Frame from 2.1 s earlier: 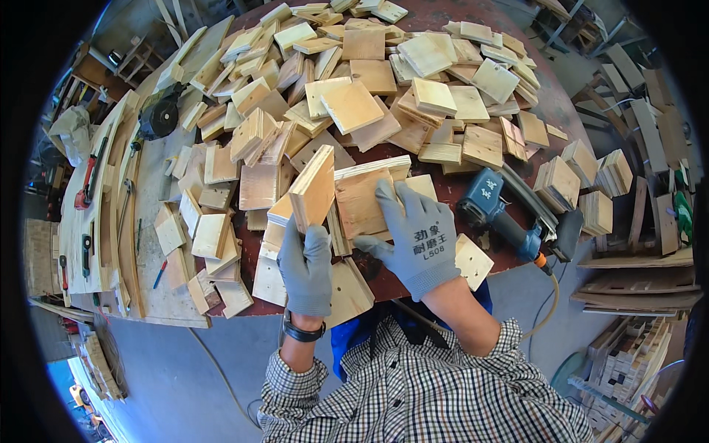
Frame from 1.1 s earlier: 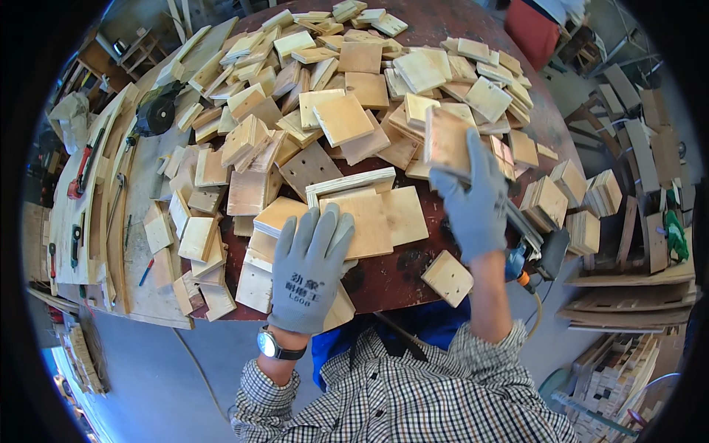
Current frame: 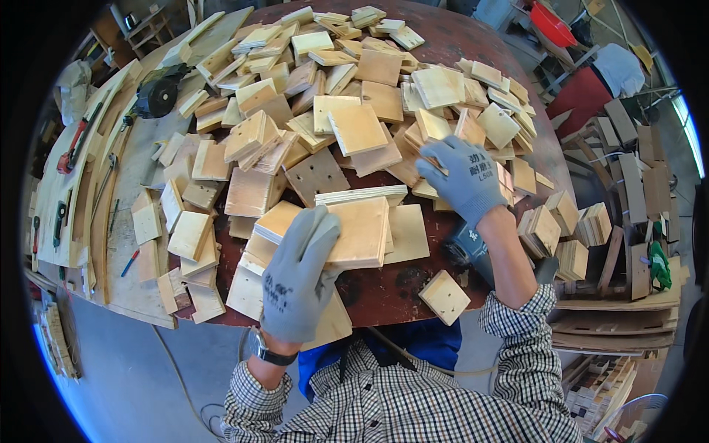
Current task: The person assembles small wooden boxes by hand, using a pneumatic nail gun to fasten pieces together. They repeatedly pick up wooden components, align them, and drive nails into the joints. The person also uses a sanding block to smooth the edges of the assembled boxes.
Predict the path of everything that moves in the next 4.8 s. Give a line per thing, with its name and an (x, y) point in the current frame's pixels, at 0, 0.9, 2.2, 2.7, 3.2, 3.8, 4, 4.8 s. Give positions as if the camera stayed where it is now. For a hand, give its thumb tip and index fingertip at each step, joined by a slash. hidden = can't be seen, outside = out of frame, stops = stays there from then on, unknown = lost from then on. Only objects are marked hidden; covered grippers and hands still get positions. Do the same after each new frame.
tan plywood square: (354, 233) (229, 216) stops
yellowish plywood square: (358, 128) (373, 134) (362, 228) (366, 230) (368, 226) (377, 121) stops
left hand: (323, 262)/(328, 223) (247, 244)/(215, 202) (348, 270)/(340, 229) (343, 274)/(340, 229) (349, 261)/(308, 205) (248, 103)/(237, 105) (263, 110)/(248, 105) (247, 117)/(223, 99)
right hand: (418, 167)/(425, 154) (390, 163)/(392, 130) (371, 237)/(394, 199) (365, 271)/(390, 202) (387, 262)/(384, 196) (396, 152)/(406, 105) (381, 178)/(391, 125) (379, 243)/(389, 183)

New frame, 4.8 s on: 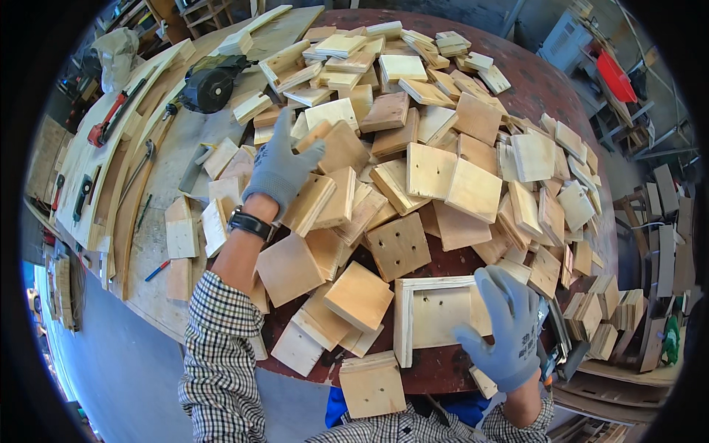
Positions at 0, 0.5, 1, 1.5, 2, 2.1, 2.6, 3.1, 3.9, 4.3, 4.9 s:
thick pale block with two holes: (441, 316) (441, 316) (441, 316) (441, 316) (441, 316) (439, 314) (436, 307) (451, 298) (451, 302) (436, 313) (436, 317)
scratched plywood square: hidden hidden hidden (271, 176) (254, 177) (243, 182) (288, 296) (371, 337) (352, 317) (313, 289) (290, 261)
thick wooden block with bark edge: (310, 203) (310, 203) (330, 194) (311, 171) stops
left hand: (319, 144)/(290, 113) (320, 242)/(324, 154) (326, 221)/(346, 154) (261, 167)/(258, 130) (230, 164)/(222, 138) (211, 173)/(201, 144) (248, 288)/(235, 252) (339, 328)/(337, 301) (337, 329)/(345, 308) (283, 288)/(275, 265) (278, 262)/(259, 239)
right hand: (455, 331)/(481, 275) (466, 335)/(496, 286) (462, 342)/(489, 298) (462, 346)/(491, 304) (436, 352)/(466, 298) (434, 345)/(457, 297) (430, 332)/(456, 285) (449, 330)/(470, 272) (448, 335)/(466, 273) (426, 338)/(452, 295) (423, 345)/(453, 298)

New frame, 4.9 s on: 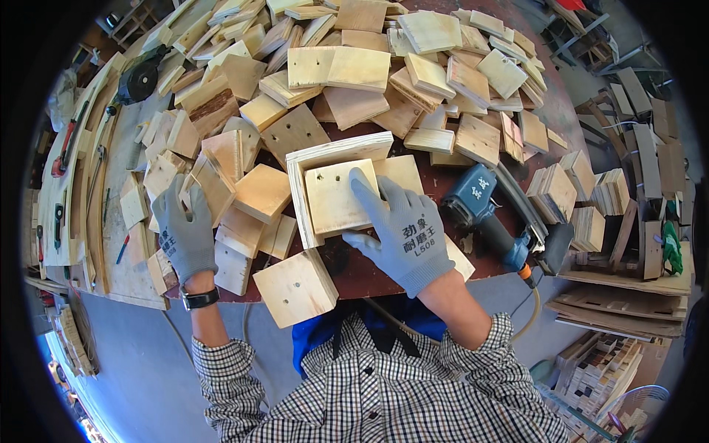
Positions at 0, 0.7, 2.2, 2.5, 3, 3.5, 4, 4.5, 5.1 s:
yellowish plywood square: (358, 69) (358, 69) (358, 69) (358, 69) (361, 48) (373, 68) (450, 171) (438, 186) (460, 188)
thick pale block with two holes: (341, 196) (351, 190) (349, 188) (347, 188) (347, 189) (353, 188) (342, 177) (340, 173) (340, 190)
pinkish plywood square: (356, 105) (351, 104) (370, 113) (350, 114) stops
left hand: (197, 189)/(182, 176) (343, 223)/(346, 179) (336, 227)/(342, 184) (338, 221)/(343, 186) (342, 217)/(346, 186) (343, 218)/(346, 180) (324, 207)/(328, 166) (323, 202)/(323, 164) (311, 222)/(333, 168)
right hand: (348, 238)/(359, 174) (382, 108)/(374, 100) (407, 137)/(396, 112) (387, 104)/(371, 98) (363, 69)/(377, 45) (384, 90)/(397, 67) (447, 198)/(451, 167) (433, 212)/(445, 169) (444, 212)/(460, 174)

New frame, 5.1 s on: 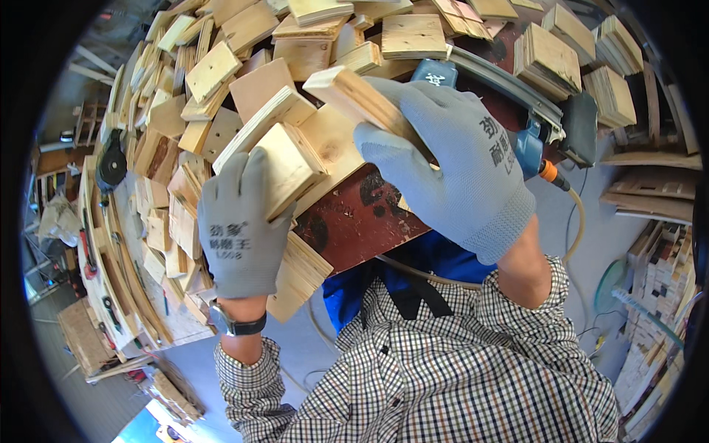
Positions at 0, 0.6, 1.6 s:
yellowish plywood square: (360, 105) (370, 136) (288, 172)
thick pale block with two holes: (284, 168) (251, 169) (186, 234)
left hand: (277, 211)/(259, 154) (249, 206)/(228, 158) (202, 261)/(173, 244)
right hand: (366, 144)/(374, 85) (375, 164)/(377, 113) (336, 181)/(285, 159)

